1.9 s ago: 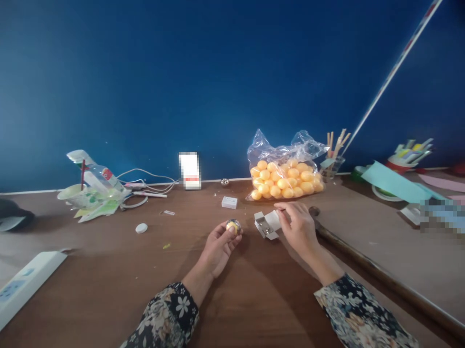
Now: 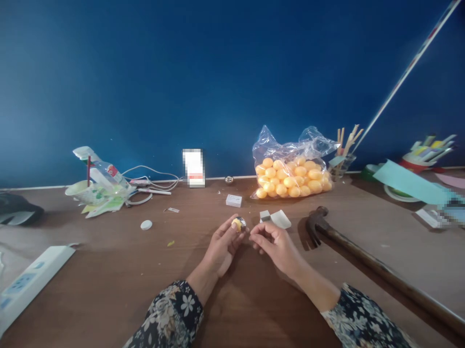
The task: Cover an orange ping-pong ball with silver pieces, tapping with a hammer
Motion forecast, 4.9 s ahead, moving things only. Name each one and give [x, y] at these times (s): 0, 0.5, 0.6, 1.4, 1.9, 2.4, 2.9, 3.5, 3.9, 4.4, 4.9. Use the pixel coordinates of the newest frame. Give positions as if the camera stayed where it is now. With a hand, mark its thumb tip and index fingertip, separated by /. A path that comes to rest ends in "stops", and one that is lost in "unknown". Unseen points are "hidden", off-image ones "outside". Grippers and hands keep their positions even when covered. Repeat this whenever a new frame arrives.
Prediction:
orange ping-pong ball partly covered with silver tacks: [238, 224] [240, 223] [240, 223] [247, 229] stops
left hand: [238, 225]/[238, 217] [236, 223]/[238, 223] [236, 223]/[238, 224] [247, 233]/[242, 223] [250, 236]/[244, 223] stops

